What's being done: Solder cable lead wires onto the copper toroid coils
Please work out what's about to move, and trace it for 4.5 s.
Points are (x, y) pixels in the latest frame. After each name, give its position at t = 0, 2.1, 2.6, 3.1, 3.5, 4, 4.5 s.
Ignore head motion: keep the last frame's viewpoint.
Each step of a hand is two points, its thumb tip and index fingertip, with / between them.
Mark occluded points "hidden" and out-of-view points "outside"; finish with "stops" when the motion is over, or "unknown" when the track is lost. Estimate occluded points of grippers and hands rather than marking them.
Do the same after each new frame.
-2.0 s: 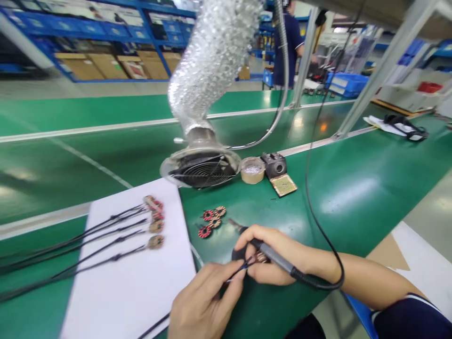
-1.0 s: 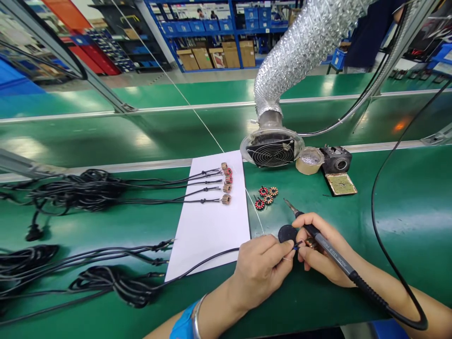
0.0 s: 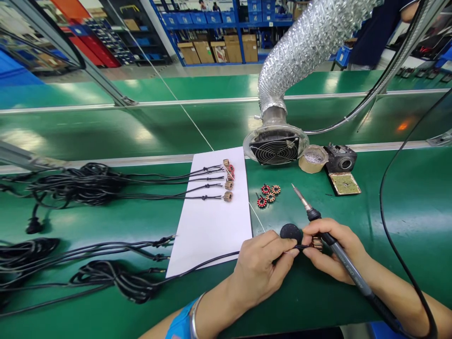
soldering iron: (336, 249) hidden hidden (265, 225) (230, 215) (234, 212) (236, 211)
bundled black power cable: (114, 279) hidden (154, 269) outside (74, 197) (43, 203) (42, 201)
thin solder wire: (201, 135) (205, 135) (104, 196) hidden (76, 126) (115, 156) (124, 152)
left hand: (293, 250)/(297, 245) (298, 264)/(292, 251) (120, 290)/(130, 264) unknown

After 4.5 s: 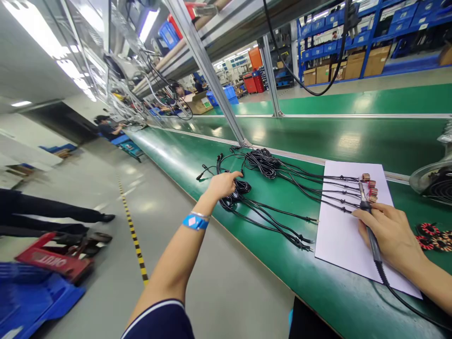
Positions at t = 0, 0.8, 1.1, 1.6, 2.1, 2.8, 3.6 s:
soldering iron: (371, 233) (368, 234) (369, 235) (371, 237) (370, 236) outside outside
bundled black power cable: (237, 189) (260, 223) (261, 223) (261, 223) (261, 223) (259, 221) (284, 219)
thin solder wire: (297, 149) (306, 146) (306, 146) (306, 145) (306, 144) (333, 163) (415, 157)
left hand: (238, 183)/(244, 179) (245, 208)/(255, 205) (240, 186)/(234, 185) (245, 158)/(241, 154) (268, 186)/(266, 178) (310, 252)/(299, 250) (409, 284)/(404, 287)
right hand: (362, 223)/(354, 216) (362, 222)/(354, 215) (365, 222)/(354, 215) (369, 224)/(355, 216) (364, 219)/(354, 214) outside outside

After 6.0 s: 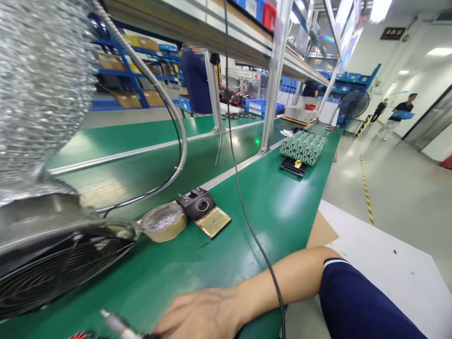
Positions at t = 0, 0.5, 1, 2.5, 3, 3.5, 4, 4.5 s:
soldering iron: outside outside (191, 324) outside outside outside (191, 334) outside

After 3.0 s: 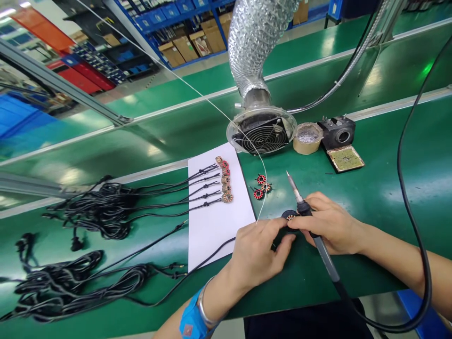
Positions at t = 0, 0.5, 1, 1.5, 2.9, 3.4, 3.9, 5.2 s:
soldering iron: (317, 241) (325, 231) (327, 228) (336, 233) hidden hidden hidden (302, 240)
bundled black power cable: (120, 282) (120, 283) (114, 287) outside (153, 248) (142, 253) (130, 259) (137, 253)
thin solder wire: (232, 121) (247, 108) hidden hidden hidden hidden hidden (178, 121)
left hand: (288, 230)/(287, 222) (277, 225)/(285, 221) (230, 241)/(232, 238) (217, 256)/(220, 254) (290, 223)/(292, 232) unknown
right hand: (304, 228)/(289, 226) (308, 217)/(297, 210) (308, 217)/(299, 206) (302, 223)/(300, 205) unknown

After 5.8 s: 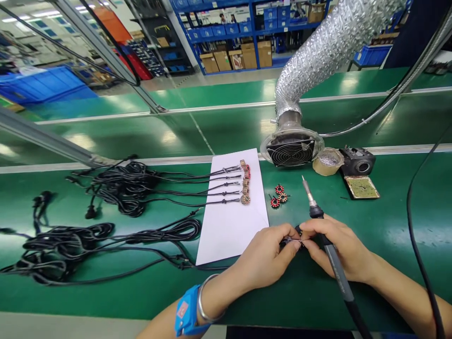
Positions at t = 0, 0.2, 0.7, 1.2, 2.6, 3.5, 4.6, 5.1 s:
soldering iron: (330, 251) (330, 252) (325, 261) (374, 266) (373, 272) stops
bundled black power cable: (173, 230) (175, 229) (176, 229) (181, 230) (185, 230) stops
thin solder wire: (203, 138) (204, 138) (205, 139) (214, 145) (217, 155) stops
left hand: (298, 242)/(297, 248) (296, 241)/(297, 246) (298, 242)/(298, 249) (292, 233)/(291, 243) stops
right hand: (310, 241)/(302, 234) (311, 241)/(302, 234) (312, 247)/(297, 248) (343, 251)/(335, 224) (344, 259)/(331, 249) stops

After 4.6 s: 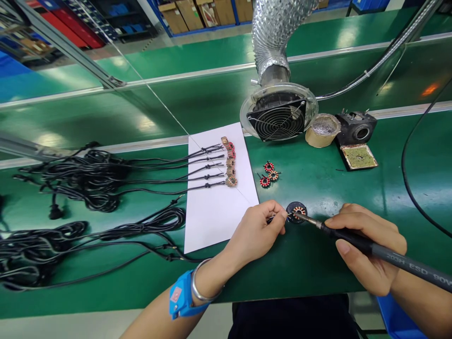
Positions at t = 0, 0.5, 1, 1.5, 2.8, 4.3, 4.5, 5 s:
soldering iron: (374, 250) (373, 249) (376, 245) (374, 239) (317, 247) (333, 231) (367, 247) (392, 259)
thin solder wire: (184, 129) (183, 129) (178, 126) (175, 123) (179, 120) (183, 133) (184, 131) (187, 133)
left hand: (285, 213)/(285, 224) (284, 212)/(284, 223) (285, 216)/(285, 222) (285, 218)/(288, 223) (295, 220)/(291, 235) (288, 217)/(291, 228) stops
right hand: (341, 240)/(327, 228) (342, 239)/(329, 227) (344, 234)/(334, 219) (339, 226)/(338, 203) (307, 231)/(289, 223) (308, 218)/(299, 211) (330, 224)/(323, 209) (355, 247)/(344, 235)

